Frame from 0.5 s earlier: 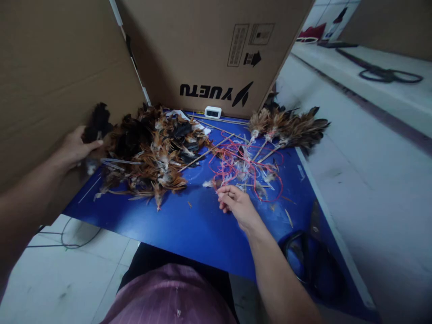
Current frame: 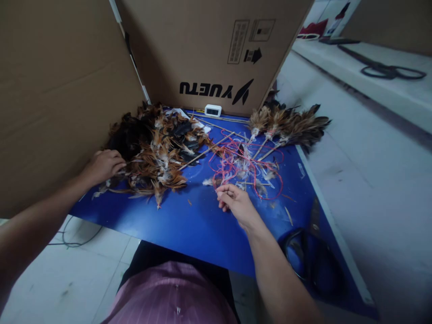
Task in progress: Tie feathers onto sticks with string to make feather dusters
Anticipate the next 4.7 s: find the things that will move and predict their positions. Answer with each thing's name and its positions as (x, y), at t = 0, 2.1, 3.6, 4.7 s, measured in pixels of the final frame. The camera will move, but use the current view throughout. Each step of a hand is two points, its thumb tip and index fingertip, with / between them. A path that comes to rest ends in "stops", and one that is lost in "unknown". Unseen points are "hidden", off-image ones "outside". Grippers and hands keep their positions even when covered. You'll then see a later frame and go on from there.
thin wooden stick: (205, 152) (205, 152) (208, 157) (199, 212)
left hand: (125, 164)/(123, 163) (202, 189)/(205, 185) (194, 162)/(192, 163) (197, 218)/(193, 218)

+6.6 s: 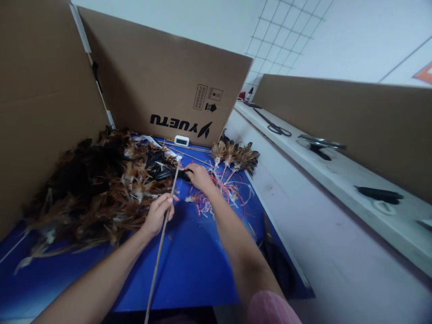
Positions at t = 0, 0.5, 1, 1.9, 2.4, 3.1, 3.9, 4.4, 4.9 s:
thin wooden stick: (161, 241) (149, 248) (148, 253) (149, 263) (145, 272) (145, 269) (147, 267) (150, 258) (152, 255)
small bunch of short black feathers: (183, 175) (200, 189) (193, 177) (198, 172) (195, 181) (193, 185) (182, 174) (183, 177) (184, 178)
left hand: (172, 198)/(177, 200) (169, 196)/(174, 200) (176, 201)/(176, 207) (179, 204)/(186, 211) (180, 205)/(179, 208) (178, 204)/(177, 213) (178, 203)/(176, 210) (178, 203)/(175, 211) (178, 208)/(174, 215)
right hand: (188, 172)/(183, 172) (210, 178)/(202, 179) (195, 193)/(193, 193) (186, 189)/(192, 194) (181, 197)/(186, 201) (178, 200)/(183, 203) (167, 178)/(164, 180) (152, 164)/(146, 164) (127, 161)/(115, 156)

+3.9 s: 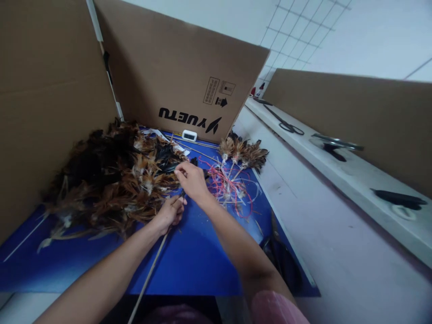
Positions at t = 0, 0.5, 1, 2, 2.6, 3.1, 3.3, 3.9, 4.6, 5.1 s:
thin wooden stick: (157, 255) (160, 247) (162, 244) (160, 249) (162, 252) (164, 253) (164, 255) (165, 254) (168, 250) (174, 251)
small bunch of short black feathers: (194, 167) (197, 172) (197, 173) (187, 167) (188, 174) (197, 176) (201, 178) (206, 181) (204, 177) (202, 181)
strip of long curved black feathers: hidden hidden (119, 145) hidden (201, 178) (228, 187) (228, 187) (229, 187) (232, 185) (230, 184)
left hand: (187, 196)/(185, 202) (187, 196)/(184, 203) (188, 201)/(183, 207) (183, 196)/(185, 199) (185, 197)/(182, 200) (190, 199)/(189, 205) (192, 201)/(191, 206) (194, 204)/(191, 208) (196, 203)/(189, 206) (197, 205)/(192, 209)
right hand: (178, 171)/(174, 173) (161, 157)/(155, 156) (137, 153)/(125, 147) unknown

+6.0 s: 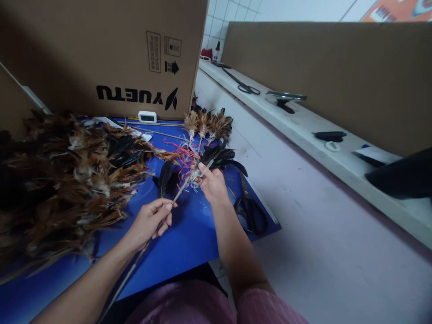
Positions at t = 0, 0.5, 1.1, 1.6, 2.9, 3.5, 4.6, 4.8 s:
small bunch of short black feathers: (166, 179) (168, 180) (170, 180) (170, 180) (160, 175) (155, 174) (161, 184) (159, 183)
strip of long curved black feathers: (215, 158) (215, 159) (214, 156) (213, 156) (207, 159) stops
left hand: (174, 204)/(175, 206) (175, 206)/(177, 207) (175, 207)/(177, 207) (176, 207)/(177, 210) (174, 208)/(174, 213) stops
right hand: (198, 164)/(198, 165) (198, 164)/(199, 165) (198, 165)/(198, 166) (197, 166)/(197, 165) (190, 171)/(191, 173) stops

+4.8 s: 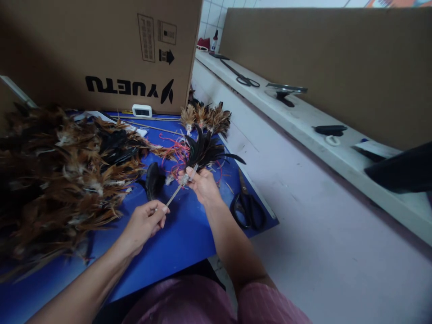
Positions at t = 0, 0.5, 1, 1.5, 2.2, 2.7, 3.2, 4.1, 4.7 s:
small bunch of short black feathers: (154, 181) (145, 176) (162, 191) (149, 181) (146, 178) (158, 187) (148, 180) (154, 183) (143, 175)
strip of long curved black feathers: (203, 152) (200, 153) (209, 150) (205, 148) (201, 150) (198, 146) stops
right hand: (186, 167)/(186, 172) (183, 168)/(183, 173) (194, 161)/(195, 166) (194, 161)/(194, 169) (192, 163)/(187, 173) (190, 163)/(186, 169) (186, 166)/(183, 171) (190, 160)/(184, 166) (186, 165)/(185, 171)

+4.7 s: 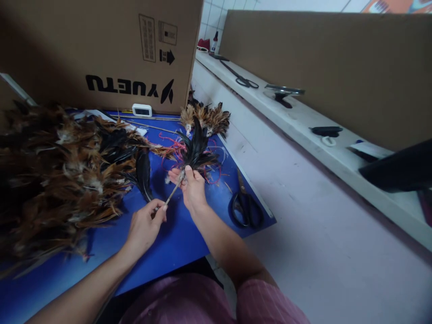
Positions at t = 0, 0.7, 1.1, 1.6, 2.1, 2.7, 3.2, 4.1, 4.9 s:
thin wooden stick: (147, 236) (151, 233) (150, 236) (149, 238) (154, 239) (154, 240) (153, 241) (148, 241) (141, 247)
small bunch of short black feathers: (143, 174) (158, 183) (157, 179) (171, 188) (172, 188) (165, 182) (166, 183) (168, 182) (128, 171)
strip of long curved black feathers: (196, 147) (206, 145) (204, 146) (209, 143) (218, 148) (218, 153) (212, 148) (200, 141) (187, 133)
left hand: (169, 207)/(167, 214) (172, 207)/(173, 214) (170, 211)/(173, 214) (175, 208)/(177, 217) (178, 213)/(179, 222) (173, 217)/(177, 221) (175, 216)/(177, 223) (171, 205)/(173, 212) (160, 207)/(160, 218)
right hand: (186, 164)/(185, 170) (194, 161)/(197, 167) (192, 165)/(192, 168) (203, 155)/(191, 157) (215, 153)/(211, 165) (211, 159)/(206, 169) (210, 155)/(206, 169) (209, 153)/(191, 158) (138, 196)/(149, 202)

